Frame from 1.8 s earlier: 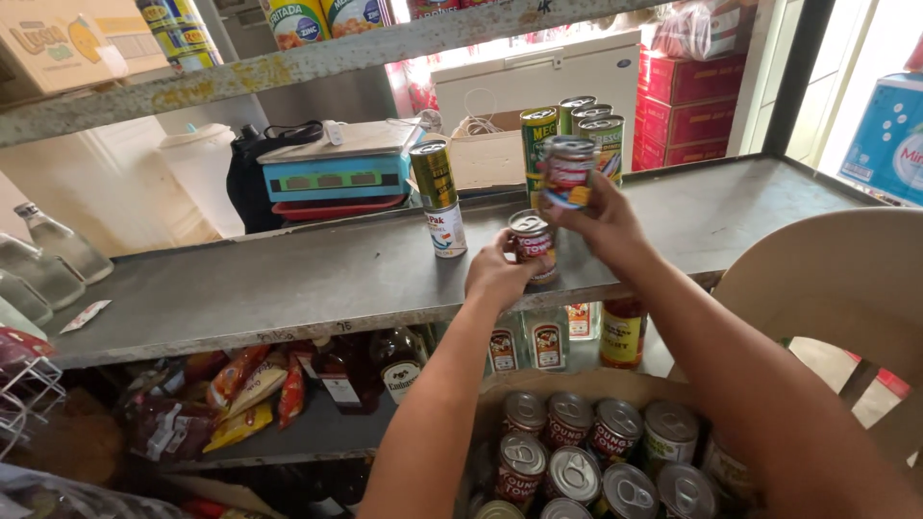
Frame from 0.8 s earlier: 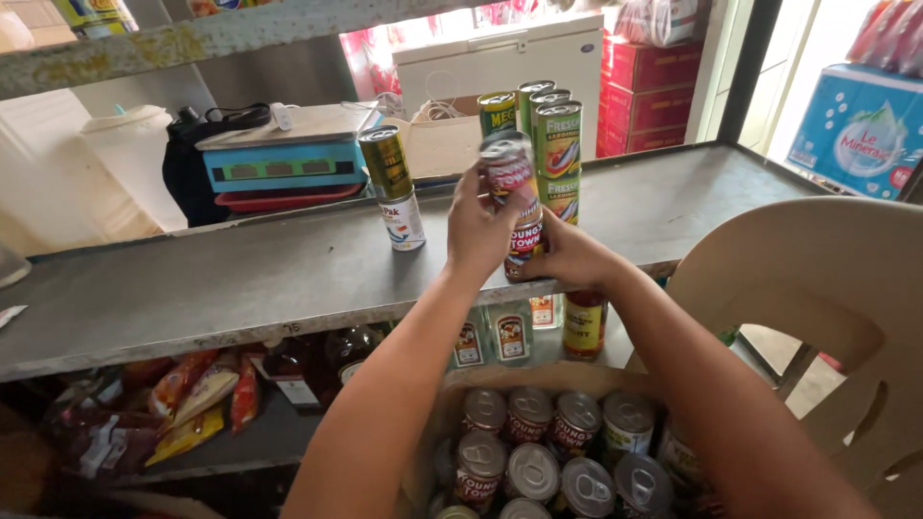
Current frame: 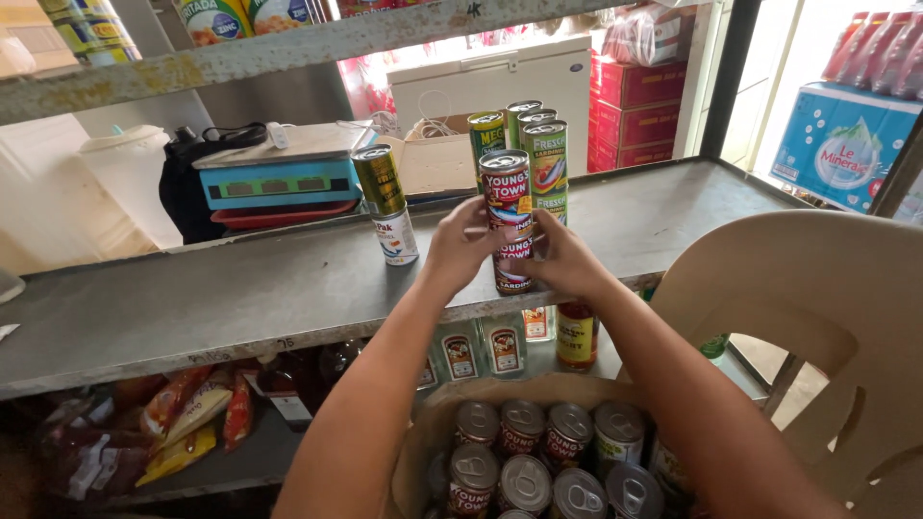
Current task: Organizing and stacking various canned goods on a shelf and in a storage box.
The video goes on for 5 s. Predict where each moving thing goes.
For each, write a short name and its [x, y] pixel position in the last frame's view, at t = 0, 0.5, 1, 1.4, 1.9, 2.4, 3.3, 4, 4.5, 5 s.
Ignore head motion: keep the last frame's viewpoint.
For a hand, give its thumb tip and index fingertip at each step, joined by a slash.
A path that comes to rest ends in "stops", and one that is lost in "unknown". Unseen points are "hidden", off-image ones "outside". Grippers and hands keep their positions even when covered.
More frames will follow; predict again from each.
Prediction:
red Young's Town sardine can: [513, 264] [497, 254] [480, 244] [476, 227] [471, 213] [446, 218] stops
red Young's Town sardine can: [506, 192] [490, 189] [472, 182] [467, 171] [460, 161] [442, 165] stops
white labeled can: [395, 238] [395, 238] [395, 238] [395, 238] [395, 238] [395, 238] [397, 237] [404, 221] stops
olive-gold can: [379, 180] [379, 180] [379, 180] [379, 180] [379, 180] [379, 180] [381, 182] [391, 167] [399, 165] [399, 170]
left hand: [512, 232]/[496, 198] [493, 246]/[476, 215] [489, 249]/[458, 220] [483, 229]/[451, 208] [477, 217]/[445, 201] [475, 240]/[447, 227] [415, 253]/[385, 240] [426, 239]/[401, 229] [431, 237]/[412, 227] [430, 277]/[421, 275]
right hand: [504, 268]/[514, 223] [511, 281]/[529, 260] [508, 297]/[501, 256] [498, 302]/[490, 255] [496, 303]/[490, 263] [492, 305]/[489, 267] [487, 306]/[477, 272] [445, 289]/[452, 242] [444, 289]/[455, 242] [455, 289]/[464, 254]

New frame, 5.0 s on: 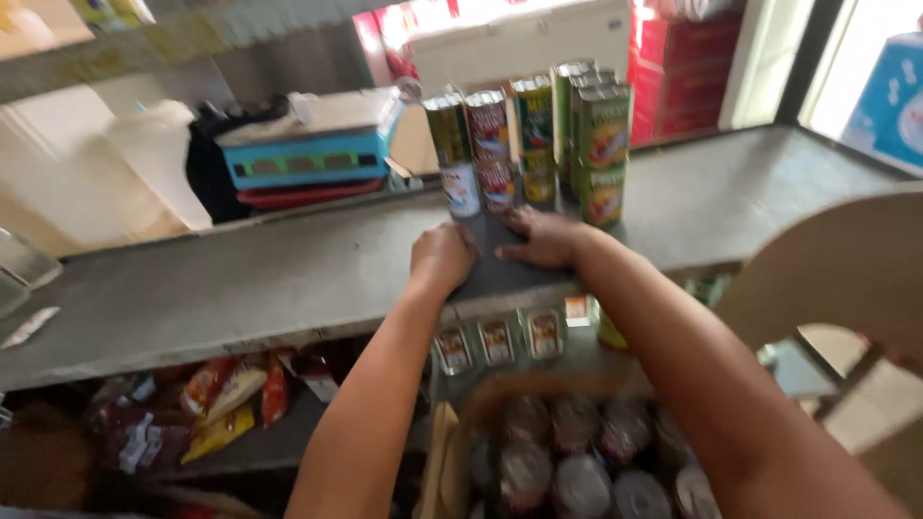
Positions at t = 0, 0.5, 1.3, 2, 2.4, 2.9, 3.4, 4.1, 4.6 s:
green Young's Town sardine can: [540, 458] [540, 458] [552, 419] [564, 379] [503, 252] [469, 237] [445, 214] stops
red Young's Town sardine can: [625, 430] [625, 430] [609, 410] [639, 356] [624, 219] [557, 222] [554, 235] stops
red Young's Town sardine can: [525, 420] [525, 420] [525, 420] [525, 420] [525, 420] [525, 420] [525, 420] [537, 423] [546, 426]
red Young's Town sardine can: [574, 422] [574, 422] [574, 422] [574, 422] [574, 422] [574, 422] [574, 422] [568, 398] [596, 419]
left hand: [472, 246]/[462, 244] [472, 231]/[469, 229] [594, 495]/[568, 442] [560, 360]/[541, 325] [515, 227]/[474, 205] [487, 207]/[446, 201] [493, 237]/[468, 206] [529, 405]/[528, 377] [556, 419]/[538, 363]
right hand: [499, 258]/[506, 221] [541, 295]/[535, 286] [632, 432]/[582, 377] [658, 378]/[620, 309] [619, 224]/[619, 159] [547, 219]/[546, 175] [572, 251]/[571, 211] [558, 419]/[568, 370] [603, 419]/[587, 359]

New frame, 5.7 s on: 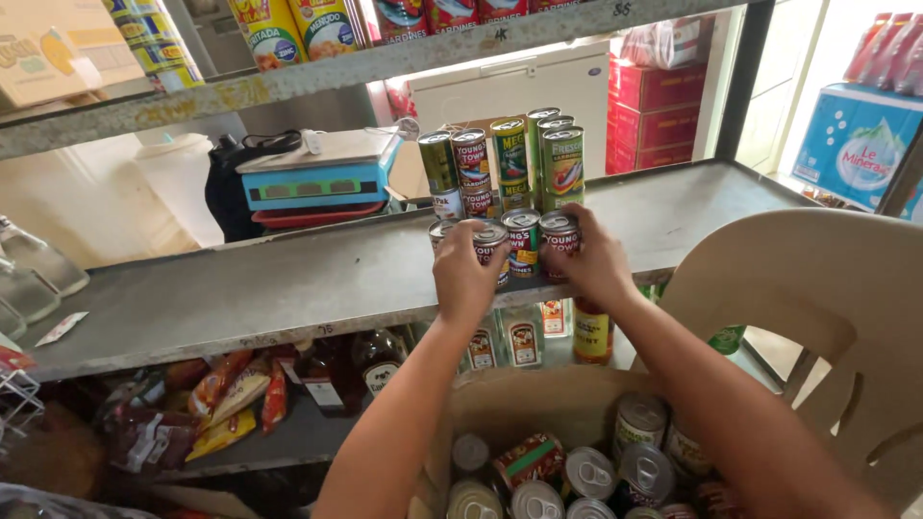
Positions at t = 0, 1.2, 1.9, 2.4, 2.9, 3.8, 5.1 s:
red Young's Town sardine can: [490, 252] [492, 260] [498, 247] [493, 216] [493, 212] [493, 224] [493, 224]
red Young's Town sardine can: [560, 244] [488, 202] [487, 190] [485, 173] [487, 169] hidden [487, 172]
red sardine can with green stripe: [528, 460] [528, 460] [528, 460] [528, 460] [528, 460] [528, 460] [566, 347]
left hand: [507, 249]/[482, 228] [512, 266]/[459, 219] [505, 251]/[471, 230] [496, 228]/[490, 226] [500, 228]/[494, 227] [506, 319]/[500, 314] [557, 343]/[547, 297]
right hand: [546, 249]/[574, 204] [474, 231]/[499, 158] [527, 259]/[556, 197] [524, 257]/[551, 201] [523, 258]/[555, 197] [554, 289]/[553, 259] [574, 391]/[548, 333]

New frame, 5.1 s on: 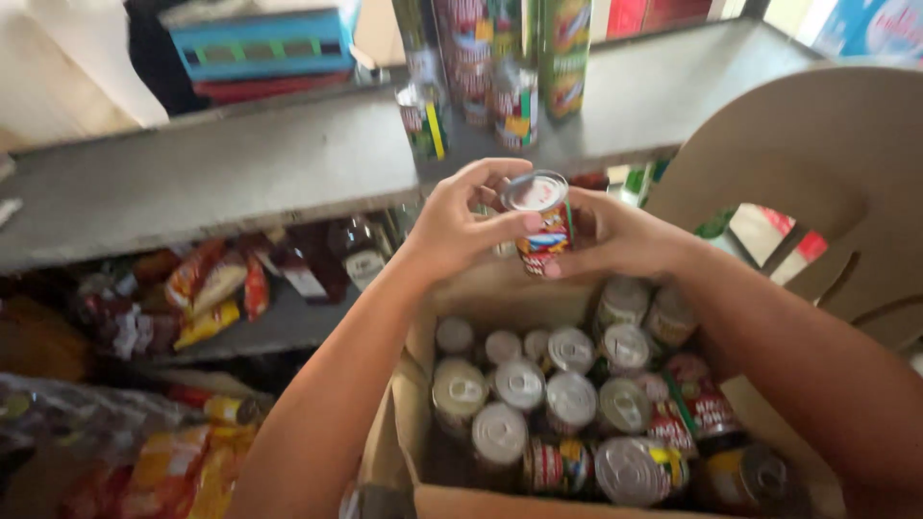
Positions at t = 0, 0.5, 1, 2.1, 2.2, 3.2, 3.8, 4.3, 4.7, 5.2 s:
red Young's Town sardine can: [516, 107] [516, 107] [510, 109] [509, 111] [510, 105] [506, 105] [504, 105] [506, 86] [506, 80] [498, 78]
red sardine can with green stripe: [542, 223] [569, 68] [509, 18] [503, 17] [505, 13] [503, 16] [496, 10] outside stops
left hand: [532, 220]/[522, 168] [510, 135]/[465, 90] [524, 136]/[483, 90] [522, 138]/[485, 96] [521, 137]/[483, 94] [520, 136]/[480, 89] [519, 135]/[481, 98] [510, 129]/[493, 127] [499, 134]/[498, 127] [513, 124]/[508, 119]
right hand: [549, 271]/[523, 211] [548, 109]/[561, 59] [501, 58]/outside [497, 64]/outside [498, 64]/outside [488, 35]/outside [490, 74]/outside [526, 116]/[530, 106] [522, 122]/[527, 101] [527, 137]/[519, 112]

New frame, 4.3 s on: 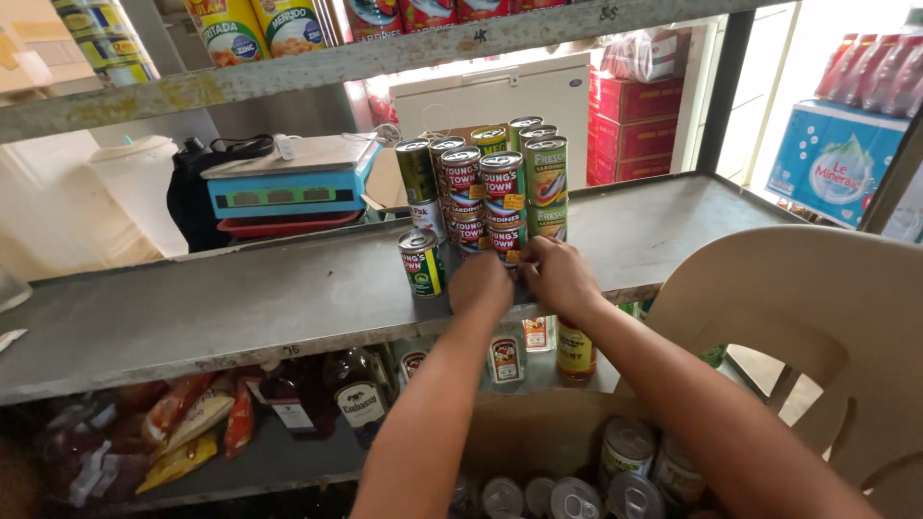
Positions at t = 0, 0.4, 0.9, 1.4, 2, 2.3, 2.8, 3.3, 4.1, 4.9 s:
green Young's Town sardine can: [574, 500] [574, 500] [574, 500] [574, 500] [563, 481] [536, 478] [513, 381] [486, 275] [489, 272] [498, 279]
green Young's Town sardine can: [635, 497] [635, 497] [635, 497] [635, 497] [605, 497] [596, 488] [570, 356] [535, 264] [551, 203] [495, 212]
left hand: [509, 272]/[494, 269] [500, 275]/[498, 269] [512, 268]/[508, 263] [553, 396]/[546, 388] [582, 511]/[546, 464] [544, 460]/[523, 424] [518, 355]/[494, 315] [496, 252]/[465, 240] [505, 292]/[472, 248] [509, 301]/[483, 244]
right hand: [523, 263]/[526, 255] [519, 268]/[523, 251] [524, 280]/[517, 260] [627, 482]/[584, 446] [641, 514]/[605, 479] [637, 505]/[577, 464] [585, 369]/[545, 327] [531, 270]/[527, 235] [529, 233]/[564, 172] [495, 277]/[502, 240]

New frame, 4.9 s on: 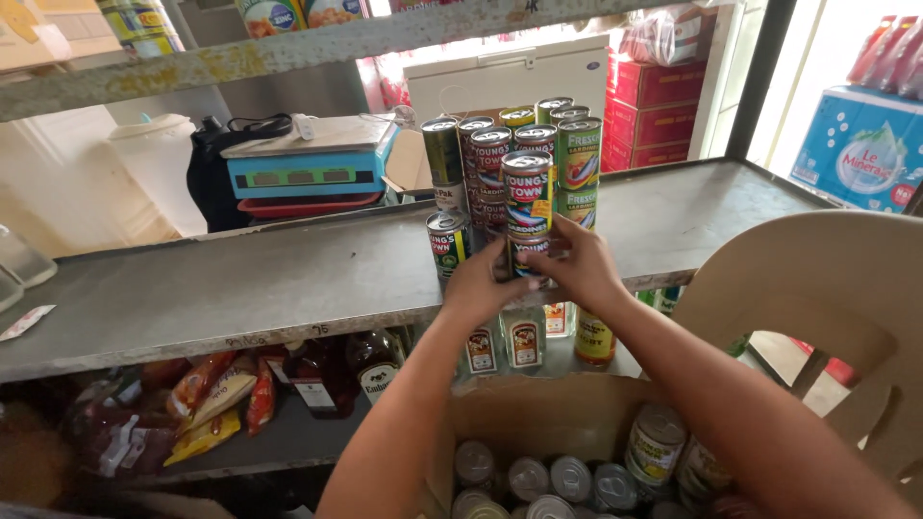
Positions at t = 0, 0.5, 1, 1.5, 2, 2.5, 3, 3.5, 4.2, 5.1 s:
green Young's Town sardine can: [531, 259] [578, 245] [588, 240] [583, 250] stops
green Young's Town sardine can: [528, 195] [582, 175] [593, 173] [571, 232] stops
green Young's Town sardine can: outside outside outside outside outside outside outside [581, 508] [569, 462] [531, 411]
white and yellow labeled can: [653, 443] [653, 443] [653, 443] [653, 443] [653, 443] [635, 456] [619, 468] hidden hidden hidden
left hand: [535, 285]/[510, 228] [543, 287]/[534, 255] [559, 273]/[551, 253] [551, 273]/[560, 254] [605, 340]/[611, 330] [628, 469]/[635, 421] outside/[579, 478] outside/[564, 487] [570, 501]/[550, 431] [521, 401]/[514, 376]
right hand: [522, 260]/[529, 224] [564, 240]/[576, 209] [571, 236]/[589, 197] [585, 239]/[626, 194] [653, 244]/[645, 240] [646, 408]/[637, 397] [639, 507]/[631, 459] outside/[634, 514] outside/[610, 474] outside/[606, 510]

